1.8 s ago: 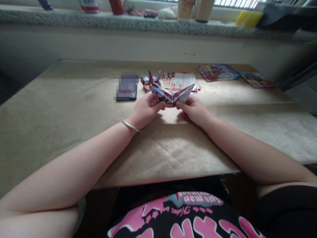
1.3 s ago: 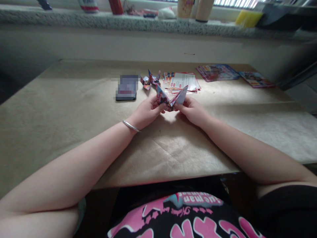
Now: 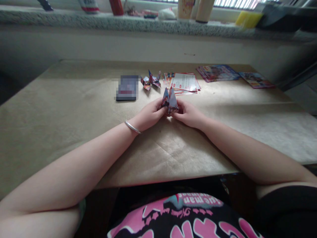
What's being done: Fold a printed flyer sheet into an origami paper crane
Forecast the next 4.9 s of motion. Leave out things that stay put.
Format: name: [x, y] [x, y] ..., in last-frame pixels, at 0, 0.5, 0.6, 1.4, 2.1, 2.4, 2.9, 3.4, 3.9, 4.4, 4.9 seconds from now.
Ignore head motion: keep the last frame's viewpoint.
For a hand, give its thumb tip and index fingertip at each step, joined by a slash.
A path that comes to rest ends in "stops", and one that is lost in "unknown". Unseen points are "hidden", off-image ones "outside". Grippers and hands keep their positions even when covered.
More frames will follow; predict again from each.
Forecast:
left hand: [171, 109]/[174, 106] [171, 103]/[167, 107] [172, 102]/[165, 104] [172, 103]/[168, 102] [168, 104]/[167, 104] [167, 106]/[167, 107] [168, 105]/[168, 106] [168, 106]/[167, 107] [169, 103]/[167, 100] [172, 107]/[171, 99] [168, 108]/[173, 103]
right hand: [169, 115]/[166, 107] [167, 110]/[165, 113] [166, 110]/[166, 111] [170, 103]/[174, 105] [172, 104]/[174, 104] [171, 108]/[172, 108] [171, 107]/[172, 107] [170, 107]/[172, 107] [169, 104]/[172, 102] [170, 105]/[171, 101] [171, 110]/[166, 101]

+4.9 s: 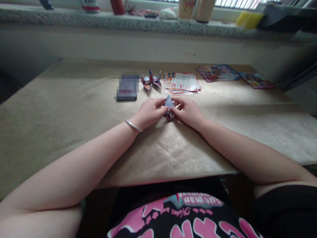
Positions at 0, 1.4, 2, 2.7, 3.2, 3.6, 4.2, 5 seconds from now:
left hand: [169, 108]/[174, 102] [170, 119]/[167, 107] [166, 114]/[169, 104] [165, 114]/[169, 111] [164, 115]/[169, 111] [164, 115]/[170, 111] [160, 115]/[167, 114] [163, 113]/[163, 110]
right hand: [172, 110]/[167, 100] [169, 116]/[170, 109] [171, 112]/[171, 110] [170, 119]/[165, 105] [176, 112]/[175, 99] [179, 106]/[178, 93] [176, 114]/[168, 114] [175, 112]/[169, 109]

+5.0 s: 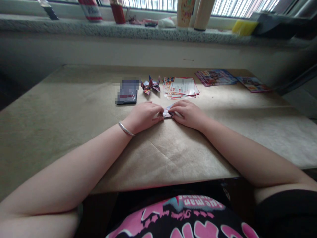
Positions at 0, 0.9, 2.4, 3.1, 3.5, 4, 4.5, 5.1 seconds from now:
right hand: [173, 116]/[168, 113] [174, 116]/[177, 117] [170, 116]/[169, 116] [171, 117]/[170, 118] [171, 116]/[171, 117] [172, 116]/[171, 117] [179, 116]/[177, 116] [186, 116]/[185, 117]

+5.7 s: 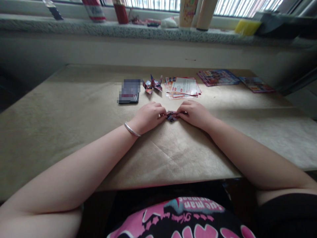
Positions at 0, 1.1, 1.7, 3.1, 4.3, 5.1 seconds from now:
partly folded flyer sheet: [172, 116] [170, 111] [171, 116] [172, 115] [172, 115] [168, 110]
left hand: [166, 116]/[164, 117] [164, 110]/[163, 108] [167, 115]/[166, 115] [161, 118]/[158, 120] [164, 115]/[164, 114] [165, 114]/[168, 105]
right hand: [177, 114]/[177, 116] [176, 109]/[173, 106] [176, 114]/[173, 114] [186, 114]/[182, 118] [179, 114]/[174, 112] [175, 115]/[176, 110]

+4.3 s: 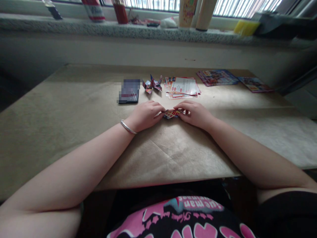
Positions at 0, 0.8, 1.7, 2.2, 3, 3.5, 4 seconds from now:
partly folded flyer sheet: [171, 114] [168, 110] [167, 112] [168, 110] [170, 112] [170, 107] [167, 109]
left hand: [164, 114]/[164, 114] [165, 113]/[168, 105] [164, 112]/[167, 107] [163, 111]/[165, 106] [165, 111]/[168, 109] [167, 111]/[169, 110] [167, 112]/[169, 114]
right hand: [179, 114]/[174, 111] [175, 115]/[175, 110] [178, 112]/[177, 113] [175, 114]/[175, 112] [178, 107]/[178, 112] [173, 114]/[174, 114] [173, 113]/[174, 114]

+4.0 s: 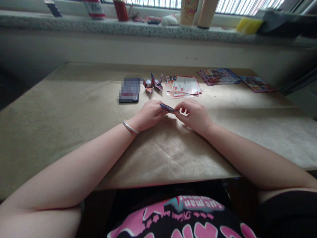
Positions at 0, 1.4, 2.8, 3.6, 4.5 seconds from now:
partly folded flyer sheet: [168, 108] [171, 107] [177, 110] [175, 109] [171, 112]
left hand: [168, 112]/[170, 113] [170, 107]/[168, 108] [174, 110]/[171, 110] [171, 108]/[170, 109] [168, 103]/[167, 109]

